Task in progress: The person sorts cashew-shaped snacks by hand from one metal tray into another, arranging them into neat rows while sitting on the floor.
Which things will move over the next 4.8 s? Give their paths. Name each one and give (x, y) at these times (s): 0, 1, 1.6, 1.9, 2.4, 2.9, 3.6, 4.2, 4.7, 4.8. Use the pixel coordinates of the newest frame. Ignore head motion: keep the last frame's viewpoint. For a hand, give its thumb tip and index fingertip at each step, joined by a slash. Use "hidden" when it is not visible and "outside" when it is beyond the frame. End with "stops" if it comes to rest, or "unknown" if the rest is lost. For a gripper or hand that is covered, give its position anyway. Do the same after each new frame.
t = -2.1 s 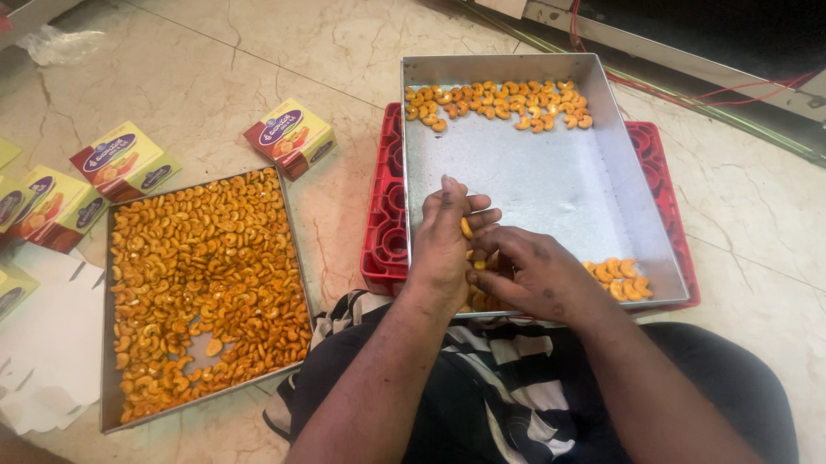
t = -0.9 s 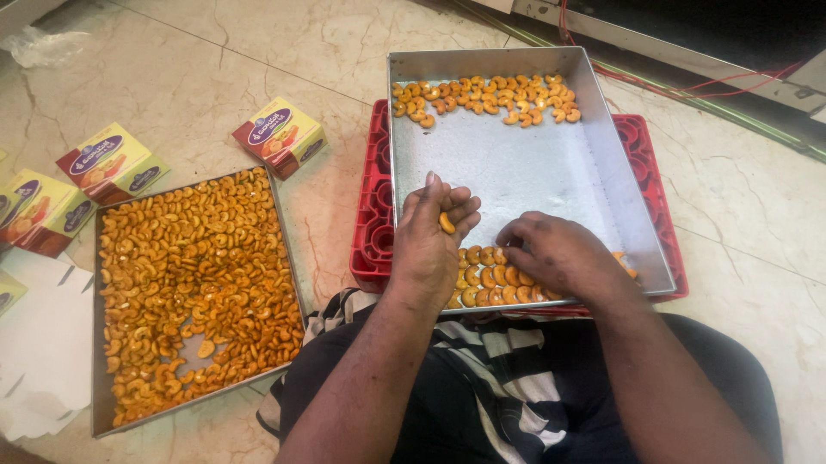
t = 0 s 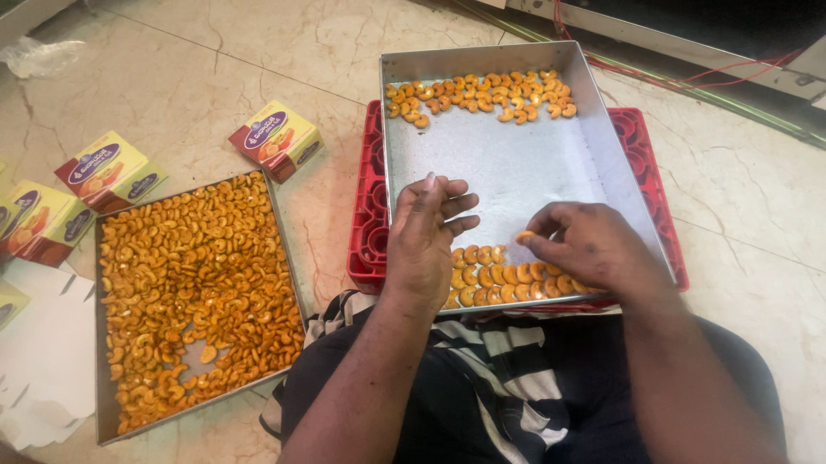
handful of cashew-shaped snacks: hidden hidden hidden hidden hidden (196, 351) (188, 354) (411, 177) (466, 199) (466, 199)
orange cashew-shaped snack: (525, 236) (505, 262) (505, 262) (505, 262) (505, 262) (505, 262) (505, 262) hidden hidden hidden
orange cashew-shaped snack: hidden hidden hidden hidden hidden hidden hidden (440, 224) (504, 262) (504, 262)
left hand: (427, 184)/(447, 181) (245, 181)/(249, 182) (219, 321)/(181, 339) (247, 322)/(218, 334) (223, 333)/(188, 346) (228, 327)/(197, 343) (152, 341)/(165, 343) (398, 132)/(398, 140) (459, 161)/(454, 167) (459, 160)/(455, 168)
right hand: (522, 242)/(536, 236) (518, 249)/(516, 234) (521, 233)/(527, 223) (522, 232)/(528, 221) (515, 241)/(524, 231) (512, 245)/(519, 234) (512, 241)/(520, 229) (474, 244)/(469, 219) (554, 223)/(543, 211) (567, 212)/(557, 204)

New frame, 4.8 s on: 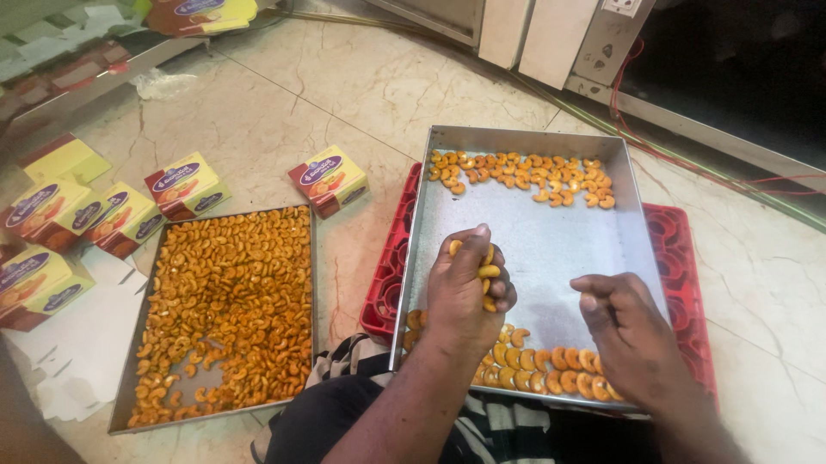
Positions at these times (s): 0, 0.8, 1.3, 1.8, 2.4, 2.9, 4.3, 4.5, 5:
handful of cashew-shaped snacks: (484, 268) (490, 275) (496, 278) (514, 278) (542, 297) (534, 293) (525, 292) (535, 292) (539, 293)
orange cashew-shaped snack: hidden hidden hidden hidden (568, 319) (548, 319) (553, 334) (557, 330) hidden
left hand: (482, 232)/(479, 237) (486, 233)/(490, 238) (493, 236)/(496, 242) (509, 236)/(519, 252) (565, 271)/(544, 281) (549, 254)/(544, 273) (522, 244)/(534, 268) (522, 244)/(547, 272) (556, 268)/(548, 279)
right hand: (586, 298)/(579, 288) (553, 326)/(556, 326) (545, 333)/(543, 323) (544, 327)/(543, 312) (560, 333)/(568, 302) (555, 342)/(567, 330) (552, 330)/(554, 322) (571, 301)/(575, 282) (565, 331)/(563, 308)

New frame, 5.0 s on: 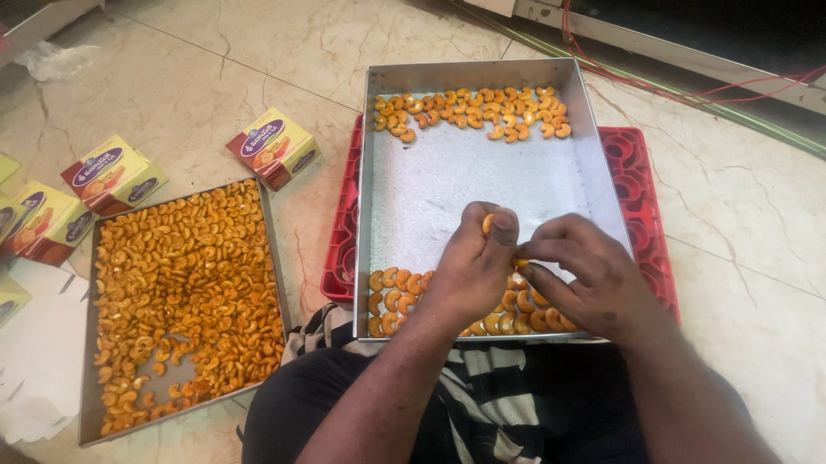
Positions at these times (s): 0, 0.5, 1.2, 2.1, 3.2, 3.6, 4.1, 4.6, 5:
handful of cashew-shaped snacks: (497, 240) (481, 236) (490, 248) (289, 225) (493, 257) (494, 257) (484, 252) (508, 263) hidden
orange cashew-shaped snack: (520, 262) (535, 259) (533, 272) (536, 277) (536, 277) (536, 277) hidden hidden hidden
left hand: (508, 212)/(506, 223) (481, 192)/(496, 219) (454, 191)/(511, 234) (200, 205)/(262, 197) (474, 207)/(490, 231) (477, 208)/(496, 231) (449, 209)/(485, 224) (490, 211)/(511, 232) (524, 221)/(523, 244)
right hand: (527, 276)/(523, 252) (538, 270)/(538, 249) (536, 262)/(533, 249) (550, 256)/(557, 232) (570, 273)/(548, 249) (560, 274)/(547, 259) (513, 294)/(512, 273) (515, 308)/(511, 246) (532, 294)/(544, 271)

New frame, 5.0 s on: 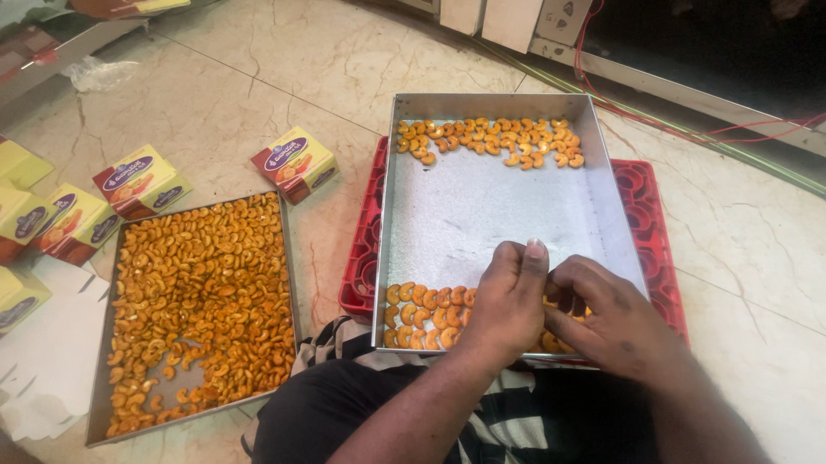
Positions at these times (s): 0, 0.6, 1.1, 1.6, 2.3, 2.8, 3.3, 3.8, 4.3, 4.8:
orange cashew-shaped snack: hidden (543, 297) (532, 309) (577, 279) (576, 295) hidden hidden hidden hidden (574, 297)
orange cashew-shaped snack: hidden hidden hidden hidden hidden hidden hidden (508, 294) (541, 282) (596, 281)
left hand: (540, 244)/(536, 266) (525, 243)/(527, 262) (503, 231)/(516, 256) (497, 229)/(505, 253) (505, 231)/(507, 251) (507, 232)/(508, 251) (506, 231)/(507, 252) (466, 228)/(502, 244) (497, 233)/(505, 248) (516, 239)/(511, 251)
right hand: (544, 315)/(556, 294) (541, 312)/(542, 280) (533, 324)/(536, 303) (582, 298)/(583, 283) (579, 300)/(581, 292) (570, 305)/(559, 291) (573, 310)/(554, 289) (526, 313)/(526, 285) (546, 300)/(557, 284) (594, 289)/(597, 267)

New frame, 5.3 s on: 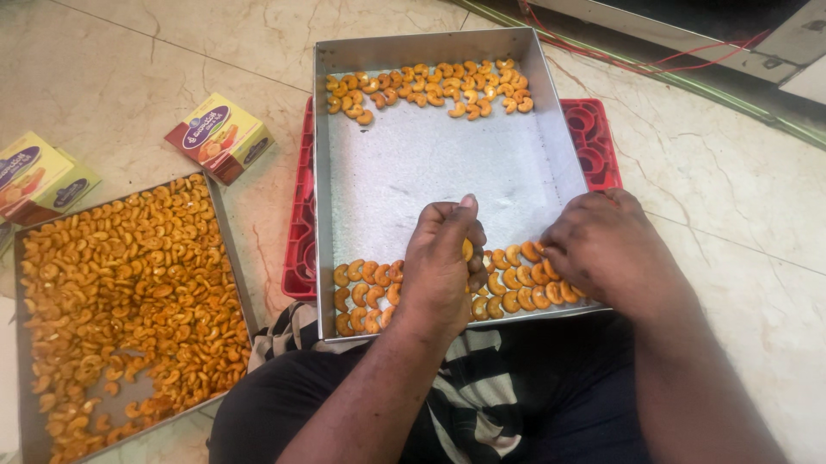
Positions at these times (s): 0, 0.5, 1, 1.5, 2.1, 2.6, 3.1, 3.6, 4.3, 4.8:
handful of cashew-shaped snacks: (466, 250) (464, 248) (475, 232) hidden hidden hidden hidden (454, 241) (278, 212) (300, 216)
orange cashew-shaped snack: hidden hidden hidden hidden (566, 226) (562, 238) (558, 242) (562, 241) hidden hidden
orange cashew-shaped snack: hidden hidden hidden hidden hidden hidden hidden hidden (317, 230) (376, 237)
left hand: (469, 201)/(467, 214) (459, 198)/(466, 214) (439, 201)/(475, 206) (450, 199)/(480, 217) (473, 195)/(479, 216) (471, 196)/(474, 216) (475, 196)/(478, 212) (430, 184)/(460, 202) (242, 175)/(263, 185) (273, 182)/(294, 194)
right hand: (545, 258)/(548, 247) (552, 251)/(546, 241) (494, 275)/(479, 247) (495, 266)/(490, 235) (583, 229)/(574, 215) (571, 237)/(568, 225) (562, 242)/(564, 232) (567, 228)/(569, 207) (335, 235)/(326, 218) (384, 231)/(383, 225)

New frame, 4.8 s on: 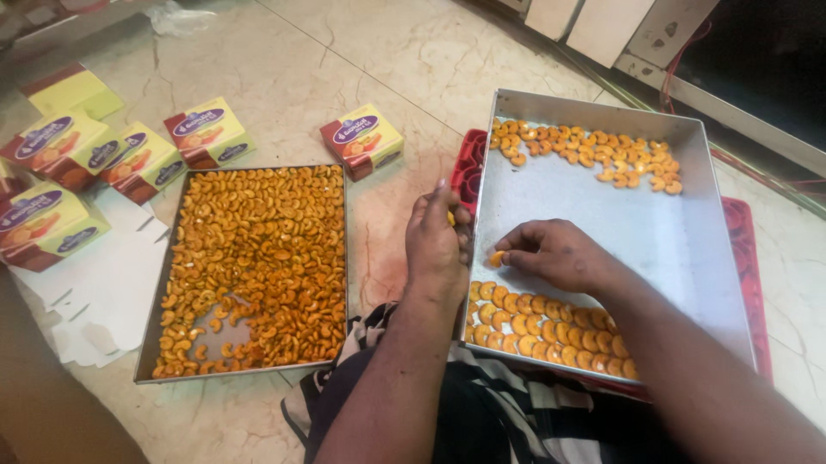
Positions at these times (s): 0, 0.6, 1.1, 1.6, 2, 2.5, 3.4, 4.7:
orange cashew-shaped snack: (496, 259) (478, 267) (477, 267) (477, 268) (477, 268) (477, 268) (477, 268) hidden
orange cashew-shaped snack: hidden hidden hidden (514, 229) (509, 246) (502, 265) (489, 269) (489, 268)
orange cashew-shaped snack: hidden hidden hidden hidden hidden hidden (459, 237) (509, 276)
left hand: (441, 185)/(450, 200) (404, 186)/(438, 196) (439, 186)/(468, 188) (428, 188)/(457, 192) (421, 186)/(452, 195) (423, 185)/(453, 194) (411, 190)/(455, 186) (448, 197)/(468, 188)
right hand: (508, 255)/(503, 250) (482, 266)/(483, 261) (494, 233)/(492, 203) (516, 236)/(514, 211) (501, 255)/(508, 250) (508, 260)/(506, 250) (501, 264)/(498, 250) (514, 280)/(511, 268)

